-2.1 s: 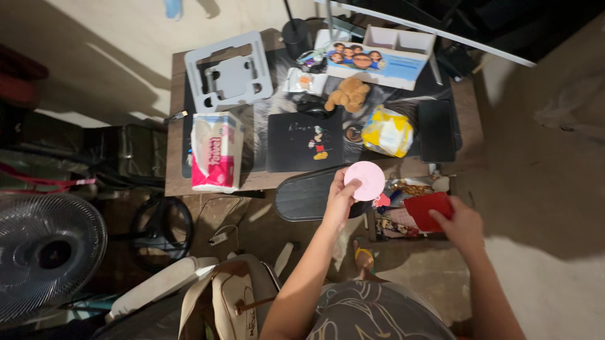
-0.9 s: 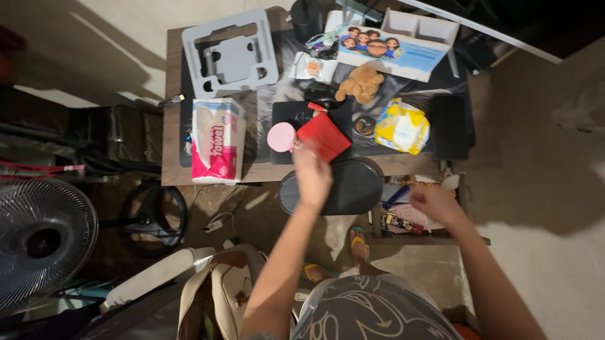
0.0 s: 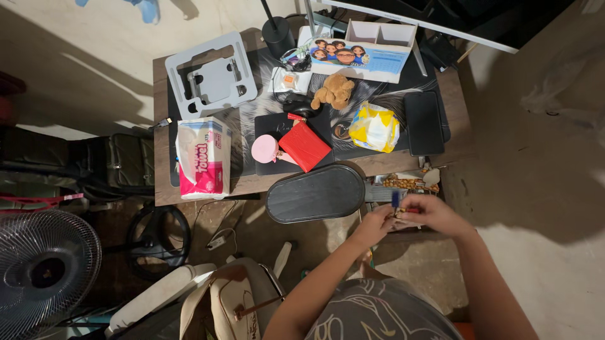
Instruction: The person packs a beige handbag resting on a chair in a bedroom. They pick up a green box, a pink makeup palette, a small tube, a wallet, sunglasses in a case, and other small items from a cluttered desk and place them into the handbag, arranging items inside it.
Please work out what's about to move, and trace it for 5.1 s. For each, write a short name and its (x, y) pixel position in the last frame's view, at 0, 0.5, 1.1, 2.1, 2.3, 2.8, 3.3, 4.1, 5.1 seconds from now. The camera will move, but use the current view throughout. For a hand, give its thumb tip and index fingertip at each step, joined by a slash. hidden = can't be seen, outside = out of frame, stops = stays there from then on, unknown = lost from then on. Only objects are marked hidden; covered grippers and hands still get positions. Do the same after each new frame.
round pink compact: (265, 148) (265, 148) (265, 148) (265, 148) (265, 148) (265, 148) (265, 148) (265, 148) (264, 174)
red wallet: (304, 145) (304, 145) (304, 145) (304, 145) (304, 145) (304, 145) (304, 145) (304, 145) (301, 178)
keys with blue strap: (397, 207) (335, 161) (307, 149) (300, 152) stops
small white packet: hidden hidden (405, 185) (333, 150) (322, 174) stops
pink calculator: (406, 222) (395, 219) (395, 219) (395, 219) (395, 219) hidden hidden hidden hidden
wooden desk drawer: (411, 206) (411, 206) (411, 206) (411, 206) (404, 209) (410, 188) (399, 188) (404, 204) hidden
left hand: (393, 221)/(393, 212) (325, 156)/(332, 154) (305, 157)/(298, 135) (331, 161)/(321, 140) (328, 177)/(318, 157) (329, 196)/(322, 176) (394, 234)/(392, 223) (399, 225)/(382, 198) (282, 172)/(263, 174)
right hand: (402, 218)/(402, 215) (407, 191)/(411, 184) (420, 193)/(421, 186) (408, 255)/(406, 247) (405, 243)/(405, 243) (404, 206)/(405, 195) (411, 185)/(425, 185) (435, 200)/(442, 197) (309, 182)/(327, 158)

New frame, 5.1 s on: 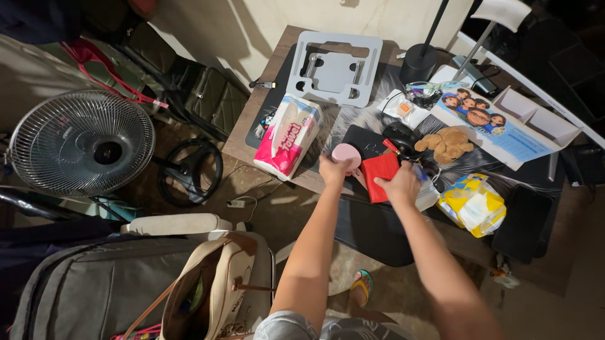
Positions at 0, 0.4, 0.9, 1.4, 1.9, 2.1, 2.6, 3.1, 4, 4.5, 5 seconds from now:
round pink compact: (346, 157) (347, 154) (338, 167) (308, 215) (153, 307) (141, 332) (203, 321) (201, 318) (222, 320) (206, 316) (246, 273)
red wallet: (381, 176) (380, 179) (389, 161) (316, 228) (156, 307) (127, 336) outside (161, 338) outside outside (211, 296)
beige handbag: (210, 288) (210, 288) (210, 288) (210, 288) (210, 288) (241, 297) (253, 280) stops
left hand: (350, 160)/(330, 155) (348, 157)/(343, 154) (346, 157)/(338, 142) (327, 197)/(311, 183) (200, 282)/(210, 271) (244, 301)/(241, 311) (271, 308)/(261, 302) (259, 302)/(253, 297) (256, 299)/(256, 295) (260, 300)/(259, 297) (264, 300)/(267, 300)
right hand: (376, 180)/(403, 165) (377, 178)/(392, 169) (399, 155)/(401, 143) (354, 184)/(335, 182) (215, 258)/(210, 240) (204, 285)/(195, 267) (248, 291)/(232, 280) (242, 290)/(228, 277) (258, 296)/(245, 292) (240, 283)/(232, 283) (247, 251)/(239, 243)

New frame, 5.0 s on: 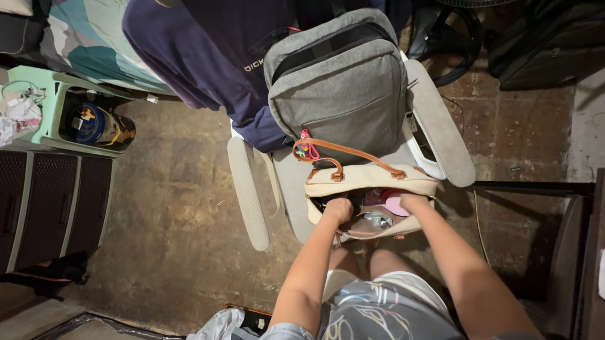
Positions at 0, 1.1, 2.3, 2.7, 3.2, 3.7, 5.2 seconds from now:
round pink compact: (396, 204) hidden (410, 197) stops
keys with blue strap: hidden hidden outside outside (581, 302) (407, 212) (411, 237)
left hand: (349, 212)/(350, 214) (390, 223)/(400, 210) (539, 328)/(552, 326) (599, 320)/(595, 304) (554, 266)/(567, 282) (412, 194)/(419, 184) (505, 266)/(514, 256)
right hand: (398, 181)/(402, 168) (394, 211)/(393, 199) outside outside outside (463, 247)/(467, 224) outside

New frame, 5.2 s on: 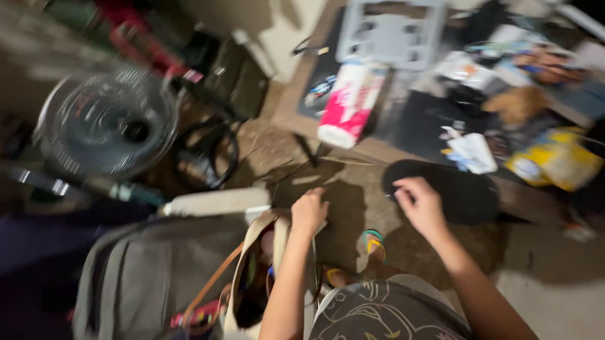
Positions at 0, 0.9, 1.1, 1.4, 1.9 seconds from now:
yellow and white plastic pack: (556, 161) (553, 133) stops
left hand: (326, 203)/(322, 192) (510, 149)/(514, 129) (508, 139)/(507, 134) (505, 133)/(512, 129) (518, 134)/(530, 122)
right hand: (400, 194)/(400, 187) (547, 144)/(548, 141) (560, 137)/(561, 134) (585, 132)/(589, 131) (578, 132)/(581, 135)

